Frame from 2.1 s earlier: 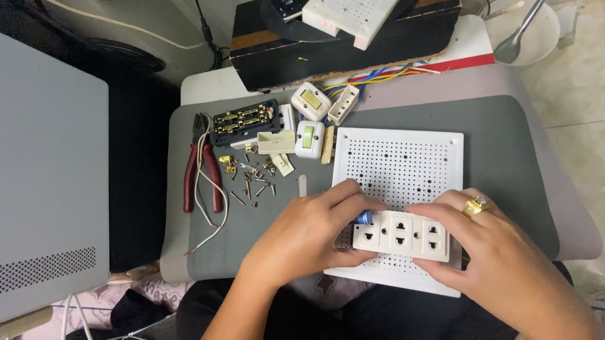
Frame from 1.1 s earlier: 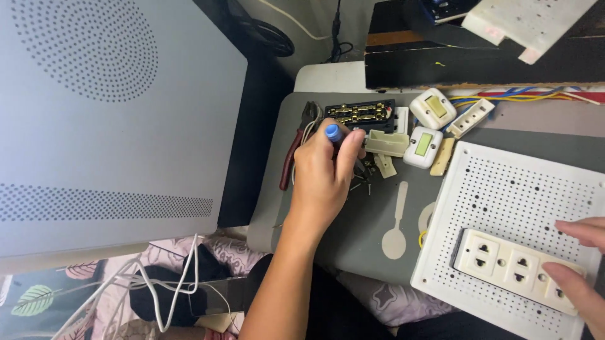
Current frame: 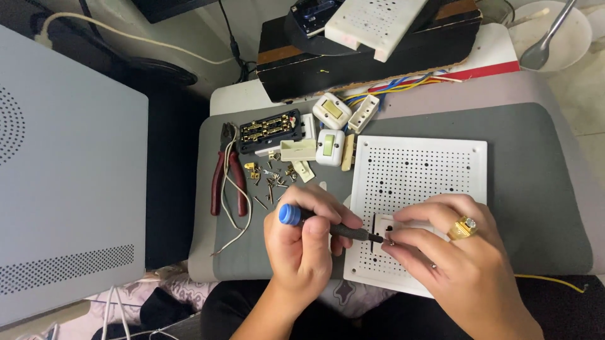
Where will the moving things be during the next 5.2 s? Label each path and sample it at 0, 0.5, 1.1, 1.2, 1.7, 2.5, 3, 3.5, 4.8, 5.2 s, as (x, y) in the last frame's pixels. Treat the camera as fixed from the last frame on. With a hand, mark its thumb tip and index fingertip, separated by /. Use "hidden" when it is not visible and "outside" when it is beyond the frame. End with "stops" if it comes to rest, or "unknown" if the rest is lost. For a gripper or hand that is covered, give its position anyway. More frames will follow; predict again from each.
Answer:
blue-capped screwdriver: (326, 224) (350, 233) (379, 228) (376, 226) (374, 218) (421, 231) (428, 231) (436, 230) (426, 238) (440, 241)
cream triple power socket: (421, 236) (425, 240) (425, 240) (425, 240) (426, 240) (432, 243) (431, 245) (428, 247) (420, 242) (416, 243)
small metal screw: (389, 242) (401, 237) (425, 236) (428, 241) (427, 237) hidden hidden hidden hidden hidden
left hand: (315, 213)/(331, 219) (366, 237)/(361, 229) (404, 232)/(392, 227) (393, 222)/(383, 222) (378, 205)/(375, 214) (456, 252)/(437, 213) (444, 243)/(456, 217) (432, 237)/(471, 233) (431, 252)/(463, 250) (408, 242)/(467, 257)
right hand: (384, 240)/(398, 239) (410, 264)/(417, 215) (408, 269)/(411, 214) (409, 267)/(412, 214) (409, 270)/(413, 215) (417, 264)/(423, 231) (413, 263)/(417, 224) (417, 259)/(431, 235) (423, 261)/(423, 219) (438, 261)/(424, 216)

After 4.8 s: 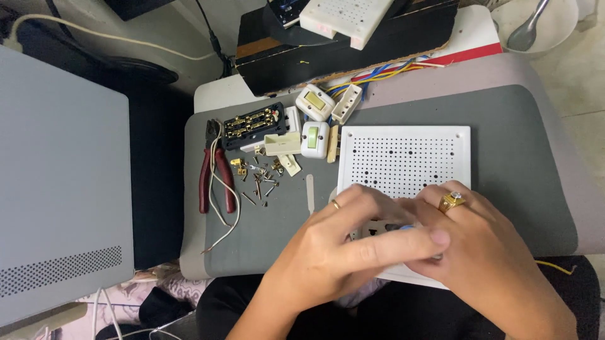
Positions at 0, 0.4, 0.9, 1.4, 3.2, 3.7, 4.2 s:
blue-capped screwdriver: (401, 229) (418, 230) (180, 148) (164, 147) (183, 145) (188, 149) (194, 149)
cream triple power socket: (399, 232) (389, 235) (379, 237) (387, 230) (383, 236) stops
left hand: (408, 241)/(435, 238) (390, 233)/(443, 245) (195, 153)/(134, 115) (182, 152)/(131, 117) (197, 145)/(178, 143) (201, 145)/(183, 140) (206, 148)/(189, 140)
right hand: (410, 250)/(408, 208) (426, 249)/(410, 205) (422, 253)/(419, 197) (432, 251)/(426, 193) unknown

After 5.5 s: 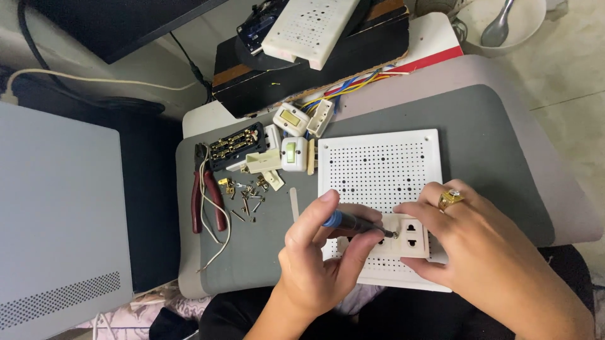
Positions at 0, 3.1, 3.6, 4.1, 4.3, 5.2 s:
blue-capped screwdriver: (354, 224) hidden hidden hidden hidden (340, 224)
left hand: (373, 234)/(331, 201) (406, 271)/(425, 260) (398, 254)/(429, 260) (405, 234)/(443, 263) (320, 286)/(379, 257) (344, 260)/(345, 215)

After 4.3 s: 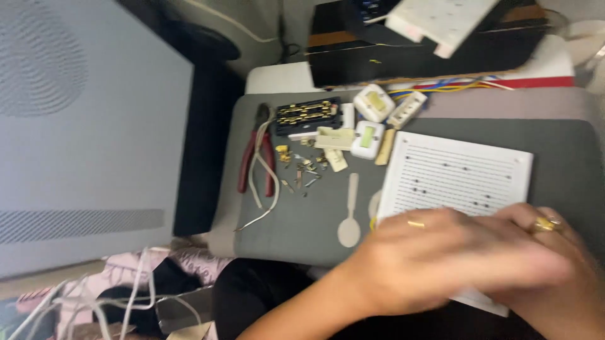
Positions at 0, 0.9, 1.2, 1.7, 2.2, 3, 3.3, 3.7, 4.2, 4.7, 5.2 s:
blue-capped screwdriver: hidden (415, 219) (417, 211) (475, 231) hidden hidden hidden (437, 210) (452, 224) hidden hidden
left hand: (485, 272)/(542, 258) (413, 255)/(424, 211) (428, 253)/(427, 205) (491, 252)/(482, 205) (524, 253)/(562, 232) (520, 250)/(568, 248) (511, 250)/(563, 257) (444, 225)/(439, 183) (452, 234)/(462, 206) (469, 240)/(498, 231) (479, 246)/(501, 231)
right hand: (486, 263)/(482, 248) (456, 277)/(472, 230) (458, 276)/(473, 232) (456, 276)/(472, 226) (460, 275)/(476, 228) (460, 271)/(469, 227) (466, 266)/(466, 234) (440, 272)/(456, 226) (438, 271)/(455, 222) (440, 271)/(450, 227) (442, 272)/(451, 227)

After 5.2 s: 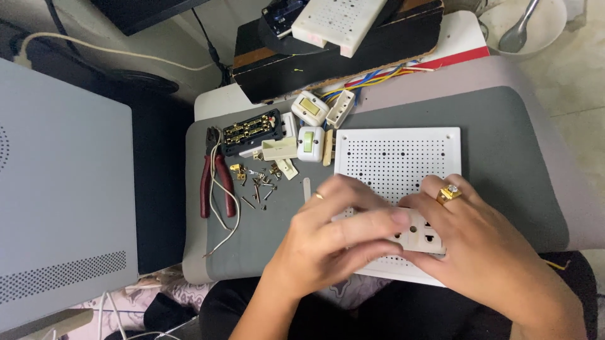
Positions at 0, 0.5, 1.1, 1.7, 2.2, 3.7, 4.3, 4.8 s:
blue-capped screwdriver: hidden hidden (362, 212) (365, 213) (366, 215) (292, 184) (304, 182) (306, 181)
white perforated mounting board: (397, 203) (397, 203) (396, 202) (395, 204) (396, 205) (426, 159) (432, 169) (434, 175)
cream triple power socket: (398, 230) (398, 229) (397, 226) (397, 229) (397, 230) (417, 220) (419, 228) (424, 231)
left hand: (394, 233)/(401, 217) (393, 226)/(405, 216) (376, 252)/(373, 203) (373, 252)/(373, 207) (373, 249)/(372, 207) (336, 189)/(322, 141) (344, 189)/(338, 161) (347, 191)/(340, 164)
right hand: (403, 257)/(402, 212) (402, 256)/(402, 214) (413, 258)/(418, 212) (419, 260)/(426, 218) (418, 261)/(427, 218) (489, 174)/(557, 113) (495, 179)/(526, 98) (500, 177)/(530, 98)

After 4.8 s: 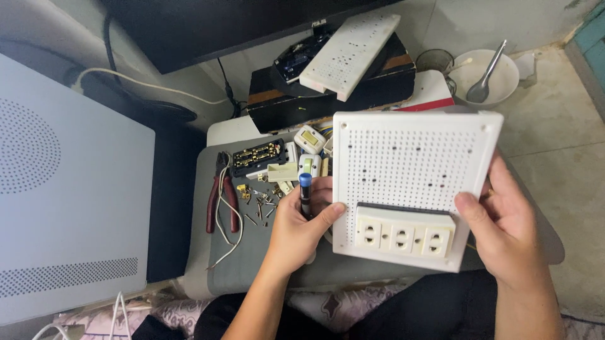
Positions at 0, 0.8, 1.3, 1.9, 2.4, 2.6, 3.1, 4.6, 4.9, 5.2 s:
blue-capped screwdriver: (305, 196) (310, 197) (313, 199) (260, 187) (295, 184) (304, 179) (308, 172) (316, 197) (324, 202) (323, 203)
white perforated mounting board: (409, 192) (410, 191) (415, 193) (435, 229) (405, 238) (397, 241) stops
cream triple power socket: (402, 236) (411, 235) (416, 237) (452, 264) (429, 260) (420, 257) stops
white switch with green rocker: (309, 165) (309, 165) (309, 165) (309, 165) (309, 165) (308, 168) (311, 176) (364, 226) (371, 219) (395, 209)
left hand: (340, 206)/(335, 184) (345, 211)/(337, 189) (349, 211)/(343, 192) (280, 180)/(286, 179) (303, 192)/(297, 171) (303, 192)/(306, 156) (305, 190)/(306, 151) (322, 211)/(318, 194) (305, 218)/(312, 210) (290, 232)/(311, 207)
right hand: (459, 194)/(478, 136) (470, 186)/(476, 140) (473, 182)/(476, 139) (474, 198)/(464, 167) (430, 194)/(420, 171) (435, 179)/(422, 169) (407, 226)/(388, 202) (361, 249)/(349, 210) (369, 241)/(365, 208) (405, 212)/(387, 191)

